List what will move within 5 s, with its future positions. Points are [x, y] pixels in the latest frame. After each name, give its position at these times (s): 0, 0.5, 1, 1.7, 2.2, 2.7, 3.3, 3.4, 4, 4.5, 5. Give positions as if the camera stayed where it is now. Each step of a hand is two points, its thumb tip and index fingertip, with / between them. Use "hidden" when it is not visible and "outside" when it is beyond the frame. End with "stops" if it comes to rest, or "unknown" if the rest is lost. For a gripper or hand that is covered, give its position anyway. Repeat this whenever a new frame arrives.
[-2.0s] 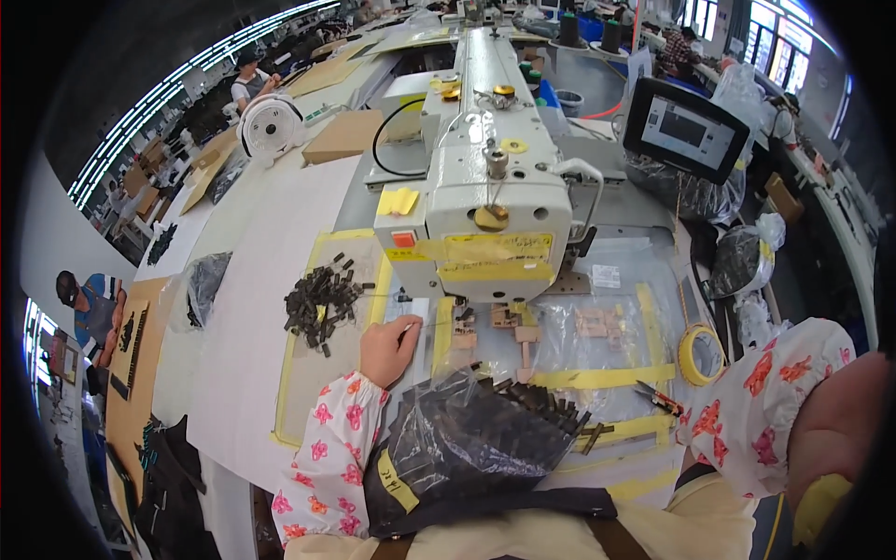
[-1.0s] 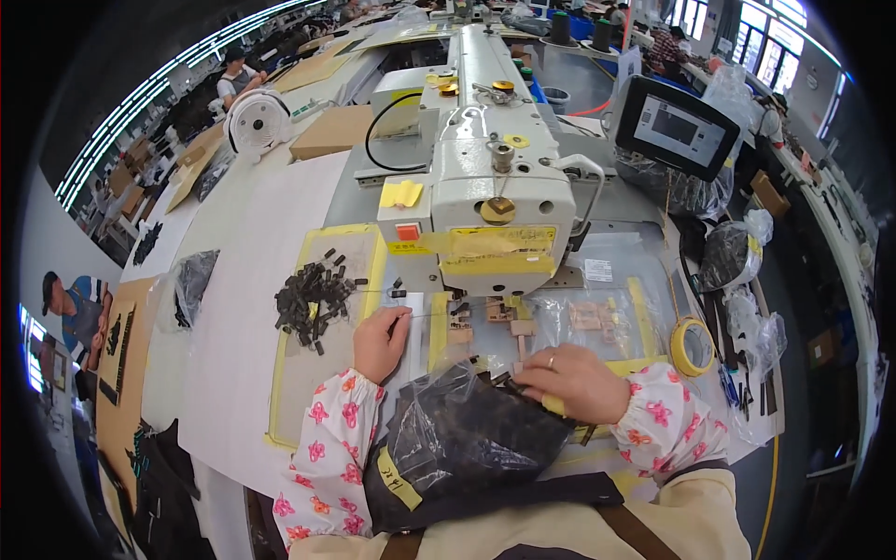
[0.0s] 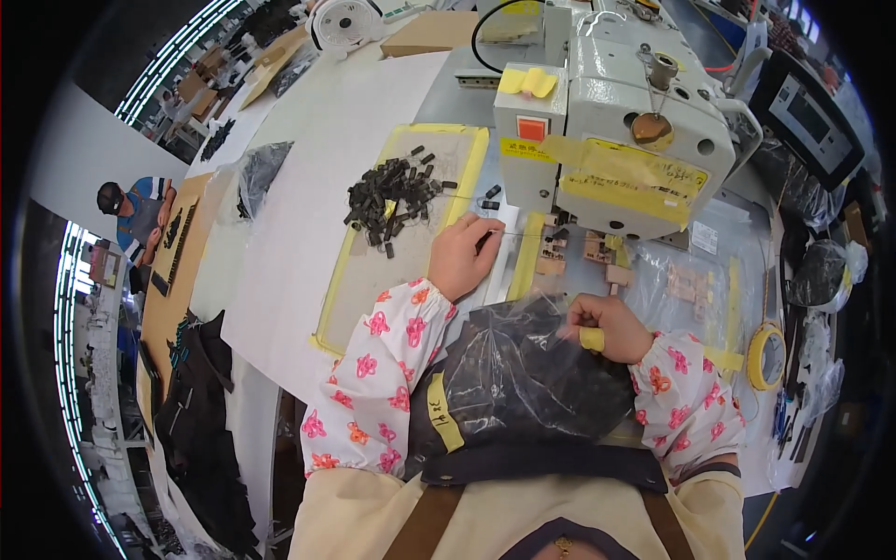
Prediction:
dark webbing strip: hidden [561, 323] [595, 250] [593, 251] [585, 254] [591, 251] [601, 253] [599, 251] [600, 253] [594, 255] [593, 253]
small black webbing loop: [557, 234] [487, 241] [502, 235] stops
left hand: [495, 239]/[496, 233] [432, 221]/[426, 198] [569, 251]/[577, 234] [546, 250]/[553, 237] [571, 262]/[575, 252] [563, 254]/[576, 244] [561, 254]/[576, 249] [555, 251]/[570, 246] [557, 257]/[579, 251] stops
right hand: [557, 338]/[571, 335] [567, 328]/[568, 324] [609, 258]/[605, 251] [603, 267]/[601, 257] [600, 264]/[601, 260] [610, 264]/[610, 260] [618, 268]/[616, 259] [620, 264]/[618, 256] [625, 269]/[622, 261] [610, 265]/[603, 253] [612, 268]/[602, 257]

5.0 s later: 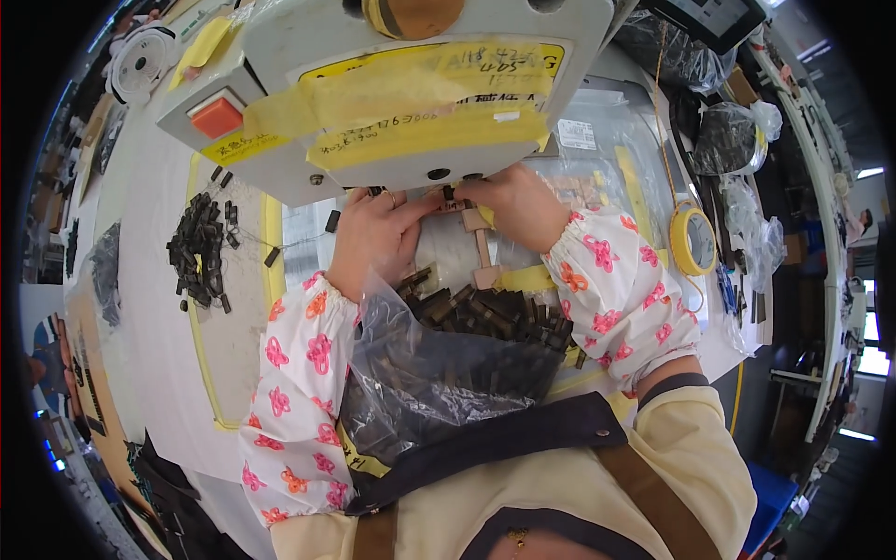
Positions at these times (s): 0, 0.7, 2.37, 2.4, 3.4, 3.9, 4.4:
left hand: [410, 219]/[437, 200] [407, 212]/[429, 191] [403, 205]/[417, 189] [403, 204]/[417, 188] [329, 215]/[331, 201] [406, 200]/[417, 180] [408, 197]/[417, 183]
right hand: [480, 202]/[463, 195] [482, 202]/[464, 195] [482, 194]/[456, 183] [483, 192]/[456, 182] [479, 249]/[461, 234] [443, 303]/[440, 288] [444, 289]/[447, 274]

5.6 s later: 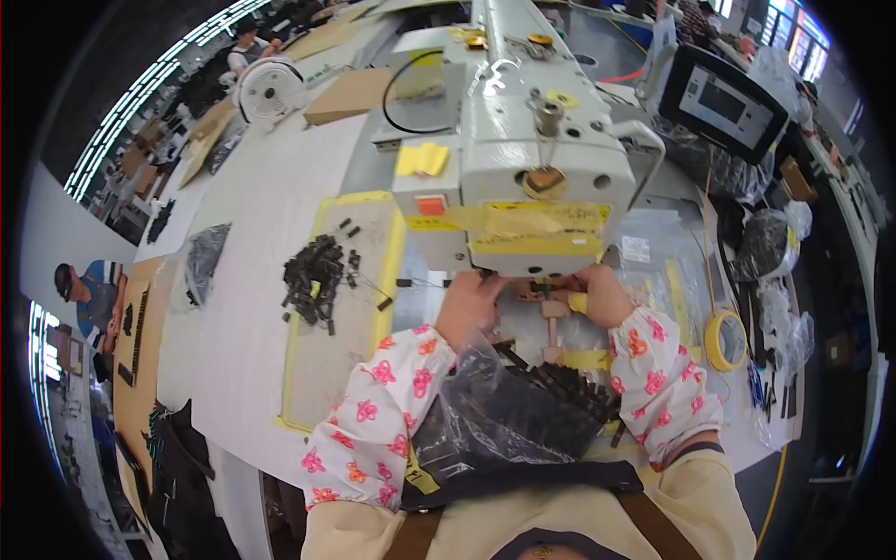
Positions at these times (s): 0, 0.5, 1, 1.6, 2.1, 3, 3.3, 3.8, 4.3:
left hand: [492, 305]/[511, 273] [498, 304]/[507, 272] [507, 298]/[518, 282] [499, 297]/[516, 284] [495, 306]/[514, 287] [499, 293]/[515, 286] [498, 295]/[515, 289] [504, 304]/[529, 287] [493, 296]/[518, 281]
right hand: [558, 295]/[558, 283] [568, 286]/[565, 278] [567, 290]/[568, 285] [569, 294]/[563, 287] [571, 290]/[566, 284] [555, 295]/[545, 287] [551, 296]/[539, 285] [558, 296]/[545, 287] [555, 299]/[548, 292]

